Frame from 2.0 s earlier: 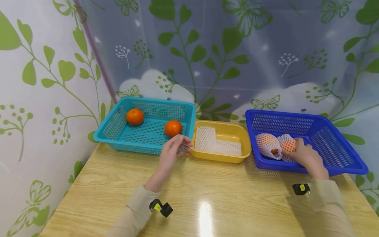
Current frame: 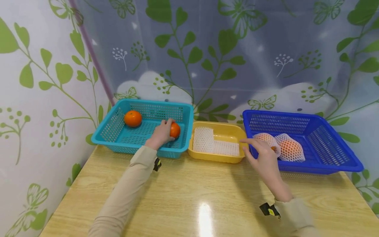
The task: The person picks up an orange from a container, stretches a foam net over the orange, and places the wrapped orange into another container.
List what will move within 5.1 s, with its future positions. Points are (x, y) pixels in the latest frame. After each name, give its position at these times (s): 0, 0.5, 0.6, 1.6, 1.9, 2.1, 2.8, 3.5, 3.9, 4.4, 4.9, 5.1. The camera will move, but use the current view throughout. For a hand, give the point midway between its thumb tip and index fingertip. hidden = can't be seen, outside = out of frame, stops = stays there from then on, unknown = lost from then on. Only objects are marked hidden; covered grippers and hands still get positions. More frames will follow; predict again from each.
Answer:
orange: (174, 130) (175, 126) (176, 124) (213, 143) (216, 148) (216, 156) (213, 176) (212, 178) stops
white foam net sleeve: (226, 148) (226, 148) (226, 148) (226, 148) (226, 148) (226, 148) (226, 148) (226, 148) (226, 148) (218, 147) (220, 142) (226, 137)
left hand: (176, 129) (177, 124) (179, 122) (213, 140) (214, 144) (214, 153) (212, 172) stops
right hand: (239, 143) (225, 148) (221, 147) (214, 142) (217, 147) (217, 154) (212, 173) (217, 164) (222, 141) (224, 141) (227, 136) (233, 132)

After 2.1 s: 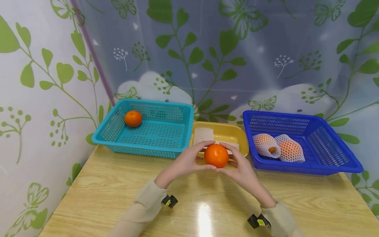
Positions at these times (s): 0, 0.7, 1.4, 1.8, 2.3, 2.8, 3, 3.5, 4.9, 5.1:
orange: (216, 157) (213, 176) (212, 178) (212, 179) stops
white foam net sleeve: (229, 146) (229, 146) (229, 146) (229, 146) (219, 147) (221, 142) (227, 137) (226, 128) (215, 142) (220, 149)
left hand: (214, 153) (212, 172) (212, 172) (212, 174) (212, 173) (212, 174) (211, 173) (210, 165) (206, 141) (210, 144)
right hand: (217, 155) (212, 173) (217, 164) (222, 142) (224, 142) (228, 137) (233, 132) (236, 129) (224, 140) (220, 146)

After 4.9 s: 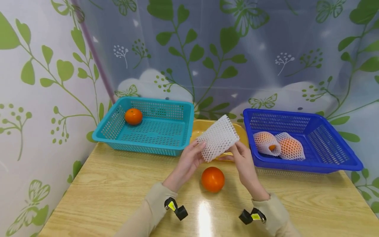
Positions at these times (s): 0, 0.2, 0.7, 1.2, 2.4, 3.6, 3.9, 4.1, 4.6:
orange: (213, 180) (213, 180) (213, 180) (213, 180) (214, 179) (212, 168) stops
white foam net sleeve: (217, 138) (221, 145) (216, 154) (217, 152) (213, 175) (210, 168) (214, 169) stops
left hand: (206, 139) (211, 142) (214, 147) (209, 145) (203, 163) (203, 151) (205, 151) stops
right hand: (224, 138) (220, 144) (218, 150) (224, 147) (223, 168) (218, 156) (217, 156) (218, 154) (221, 158)

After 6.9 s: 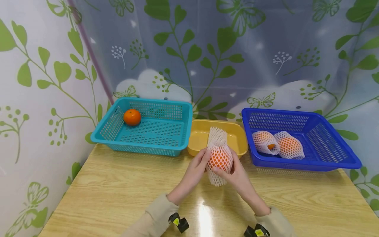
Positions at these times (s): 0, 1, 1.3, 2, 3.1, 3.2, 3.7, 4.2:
orange: (219, 160) (302, 125) (317, 134) (311, 147) stops
white foam net sleeve: (219, 163) (301, 126) (315, 135) (310, 146) (312, 149) stops
left hand: (211, 147) (203, 146) (197, 145) (176, 131) (140, 102) (139, 105) (140, 117) (144, 115)
right hand: (219, 154) (296, 121) (312, 129) (306, 140) (255, 139) (252, 140) (237, 149) (231, 152)

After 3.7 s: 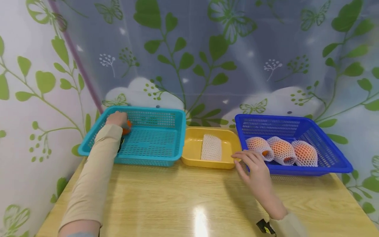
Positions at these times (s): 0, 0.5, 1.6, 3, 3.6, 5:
orange: (126, 126) (128, 125) (200, 139) (210, 167) (207, 182) (207, 186)
left hand: (131, 125) (135, 123) (204, 132) (209, 164) (207, 177) (207, 180)
right hand: (232, 157) (226, 160) (205, 146) (210, 163) (207, 178) (217, 145)

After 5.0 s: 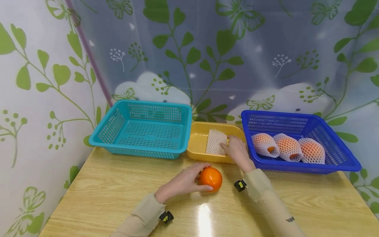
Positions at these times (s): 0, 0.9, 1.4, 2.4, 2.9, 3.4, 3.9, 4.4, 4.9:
white foam net sleeve: (217, 143) (215, 138) (219, 125) (214, 138) (218, 158) (216, 161) (213, 166) (210, 177) (209, 180)
left hand: (211, 174) (212, 172) (207, 154) (200, 142) (213, 150) (213, 155) (206, 156) (202, 164) (201, 166)
right hand: (222, 141) (221, 136) (224, 130) (217, 146) (217, 154) (217, 155) (222, 157) (220, 165) (220, 169)

